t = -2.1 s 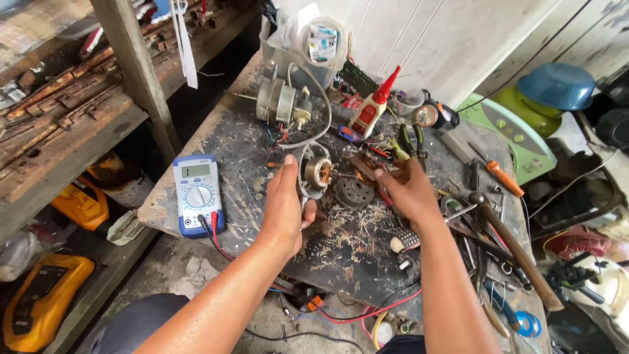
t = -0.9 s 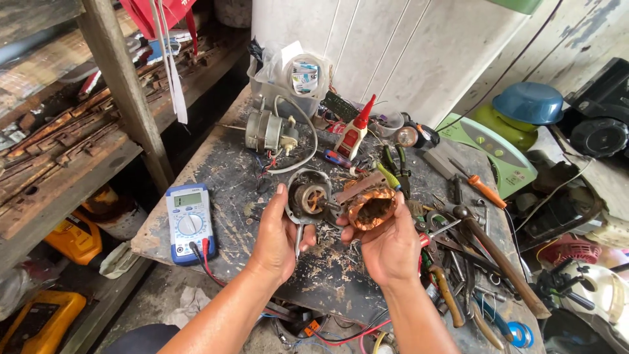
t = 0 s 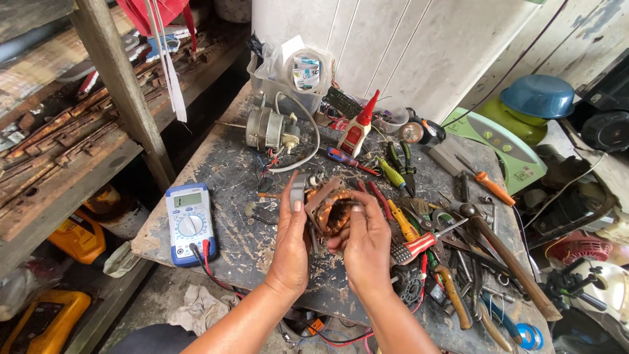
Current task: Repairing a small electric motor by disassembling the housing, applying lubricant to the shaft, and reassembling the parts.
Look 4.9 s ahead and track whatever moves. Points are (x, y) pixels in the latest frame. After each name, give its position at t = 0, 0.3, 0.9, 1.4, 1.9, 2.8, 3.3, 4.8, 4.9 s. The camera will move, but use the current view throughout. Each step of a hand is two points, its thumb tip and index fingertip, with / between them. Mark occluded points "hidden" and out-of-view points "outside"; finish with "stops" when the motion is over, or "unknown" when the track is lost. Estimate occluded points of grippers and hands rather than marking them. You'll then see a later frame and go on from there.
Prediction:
silver motor housing with rotor and shaft: (300, 195) (306, 194) (315, 196) (314, 200) (314, 201) (315, 201) (310, 201) (302, 204) (301, 201)
copper-wound stator with lead wires: (332, 206) (335, 207) (347, 202) (345, 202) (340, 209) (336, 209) (403, 197) (321, 203) (323, 202)
left hand: (297, 202)/(297, 173) (304, 208)/(298, 172) (312, 213)/(306, 172) (310, 217)/(305, 176) (313, 218)/(313, 178) (309, 212)/(315, 179) (300, 202)/(302, 177) stops
right hand: (354, 208)/(346, 197) (317, 237)/(342, 193) (355, 217)/(358, 187) (352, 213)/(352, 191) (340, 226)/(351, 194) (328, 223)/(345, 198) (373, 199)/(416, 188) (321, 234)/(363, 213) (323, 231)/(368, 209)

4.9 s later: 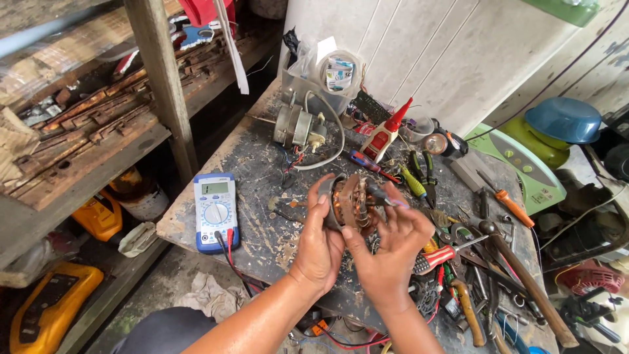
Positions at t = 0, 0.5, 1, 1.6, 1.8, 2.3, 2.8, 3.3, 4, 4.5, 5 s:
silver motor housing with rotor and shaft: (328, 200) (331, 200) (334, 199) (334, 196) (338, 196) (333, 192) (326, 205) (337, 218) (324, 205) (326, 210) (326, 205)
copper-wound stator with lead wires: (353, 203) (350, 203) (354, 204) (355, 203) (359, 203) (354, 200) (345, 197) (350, 202) (330, 185) (335, 191) (336, 188)
round perforated motor end cover: (390, 215) (390, 215) (390, 215) (390, 215) (390, 215) (390, 215) (390, 215) (390, 215) (377, 209) (385, 202) (402, 198)
left hand: (325, 199)/(331, 178) (328, 198)/(335, 182) (334, 201)/(340, 179) (334, 195)/(343, 175) (336, 198)/(344, 177) (332, 188)/(341, 174) (314, 179)/(338, 181) (336, 186)/(353, 205) (309, 175)/(329, 185) (315, 178)/(334, 186) (315, 177)/(329, 176)
right hand: (350, 231)/(399, 213) (352, 219)/(398, 194) (350, 213)/(398, 188) (345, 215)/(383, 189) (344, 215)/(390, 186) (350, 210)/(383, 190) (348, 215)/(373, 178) (351, 232)/(366, 180) (366, 227)/(381, 196) (370, 217)/(392, 177) (378, 228)/(424, 191)

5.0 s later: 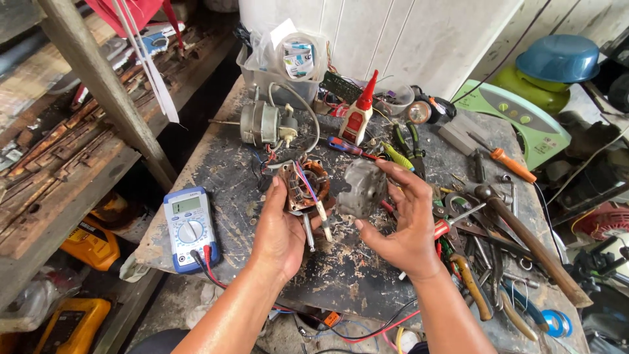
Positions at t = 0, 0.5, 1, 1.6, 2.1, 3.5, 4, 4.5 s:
silver motor housing with rotor and shaft: (298, 205) (297, 194) (289, 191) (290, 191) (289, 193) (308, 197) (301, 193) (296, 193)
copper-wound stator with lead wires: (306, 185) (315, 196) (311, 191) (312, 194) (311, 194) (324, 197) (324, 193) (319, 193)
round perforated motor end cover: (362, 189) (348, 194) (346, 197) (347, 194) (346, 195) (348, 197) (349, 196) (357, 199)
left hand: (279, 179)/(298, 173) (300, 181)/(308, 170) (290, 188)/(297, 169) (295, 188)/(299, 174) (296, 181)/(300, 166) (324, 199)/(315, 177) (314, 193)/(303, 172) (312, 191)/(299, 166)
right hand: (352, 221)/(393, 173) (346, 217)/(367, 174) (346, 218)/(363, 177) (349, 211)/(364, 175) (344, 211)/(365, 171) (347, 209)/(370, 172) (352, 209)/(369, 173) (362, 204)/(363, 175)

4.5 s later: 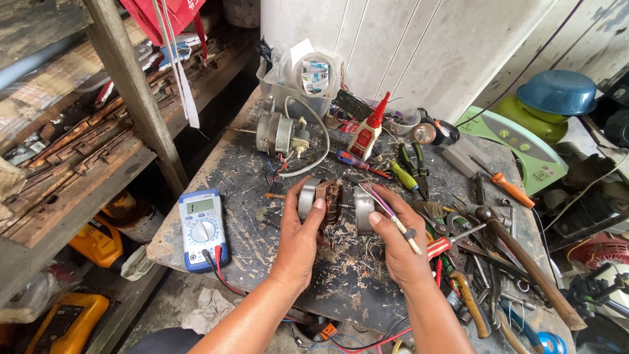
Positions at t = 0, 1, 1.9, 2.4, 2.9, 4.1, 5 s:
silver motor housing with rotor and shaft: (309, 199) (311, 201) (321, 206) (324, 205) (326, 208) (314, 196) (317, 200)
copper-wound stator with lead wires: (330, 201) (328, 202) (337, 206) (339, 207) (340, 209) (326, 200) (327, 204)
round perforated motor end cover: (366, 208) (366, 211) (351, 216) (350, 212) (354, 210) (339, 197) (337, 208)
left hand: (324, 197)/(313, 174) (328, 203)/(307, 174) (335, 218)/(324, 181) (336, 215)/(330, 181) (327, 215)/(329, 183) (322, 183)/(322, 180) (343, 224)/(317, 197)
right hand: (371, 214)/(373, 186) (387, 223)/(375, 200) (350, 237)/(362, 194) (346, 234)/(361, 195) (351, 222)/(358, 196) (325, 211)/(353, 181) (350, 217)/(352, 227)

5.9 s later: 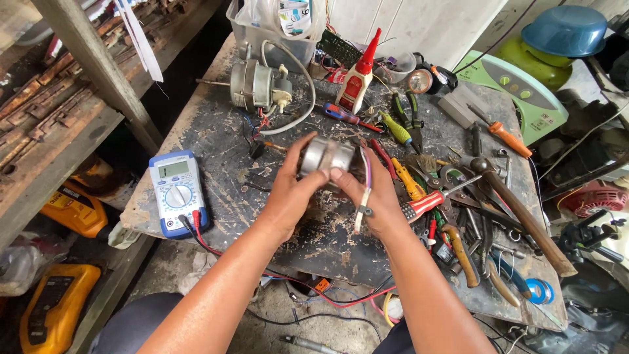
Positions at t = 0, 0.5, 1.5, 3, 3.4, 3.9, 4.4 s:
silver motor housing with rotor and shaft: (313, 156) (320, 156) (318, 158) (283, 136) (287, 152) (302, 160) (306, 157)
copper-wound stator with lead wires: (327, 158) (336, 162) (335, 161) (302, 137) (308, 155) (321, 167) (326, 172)
round perforated motor end cover: (341, 160) (349, 166) (348, 168) (368, 172) (368, 168) (373, 170) (373, 170)
left hand: (333, 173)/(317, 142) (332, 162)/(324, 137) (325, 176)/(318, 135) (294, 158)/(279, 128) (292, 162)/(291, 144) (316, 164)/(309, 150) (317, 182)/(291, 125)
right hand: (329, 171)/(340, 154) (332, 157)/(342, 149) (332, 169)/(348, 142) (361, 169)/(369, 150) (360, 186)/(375, 156) (334, 178)/(336, 181) (336, 183)/(337, 180)

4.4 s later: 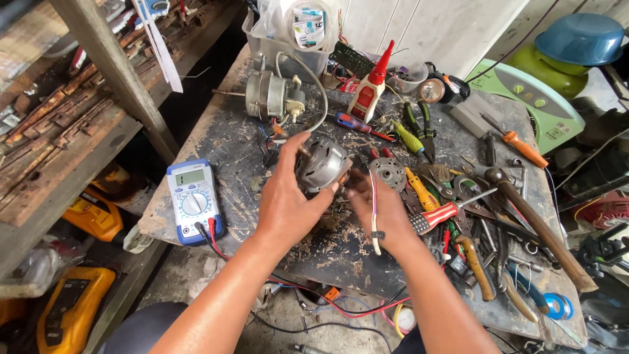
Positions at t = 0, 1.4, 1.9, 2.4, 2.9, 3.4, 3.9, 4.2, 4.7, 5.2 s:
silver motor housing with rotor and shaft: (321, 165) (336, 172) (337, 170) stops
copper-wound stator with lead wires: (340, 179) (339, 192) (338, 190) (340, 186) (342, 184) (340, 180) (342, 177) (341, 179) (340, 183) (341, 184)
oil bottle with red nozzle: (369, 93) (369, 93) (369, 93) (369, 93) (368, 92) (405, 107) (396, 177) (401, 172) (401, 162) (405, 164)
left hand: (332, 190)/(306, 133) (328, 201)/(321, 147) (347, 200)/(322, 143) (349, 196)/(326, 153) (351, 193)/(322, 150) (357, 192)/(323, 161) (360, 190)/(321, 168) (355, 196)/(328, 158) (354, 203)/(327, 161) (352, 201)/(328, 160)
right hand: (349, 190)/(350, 187) (344, 198)/(349, 159) (367, 174)/(367, 147) (338, 147)/(341, 148) (355, 103)/(382, 81) (400, 126)/(403, 108) (401, 195)/(404, 184) (407, 195)/(418, 176) (408, 183)/(421, 166) (413, 185)/(428, 168)

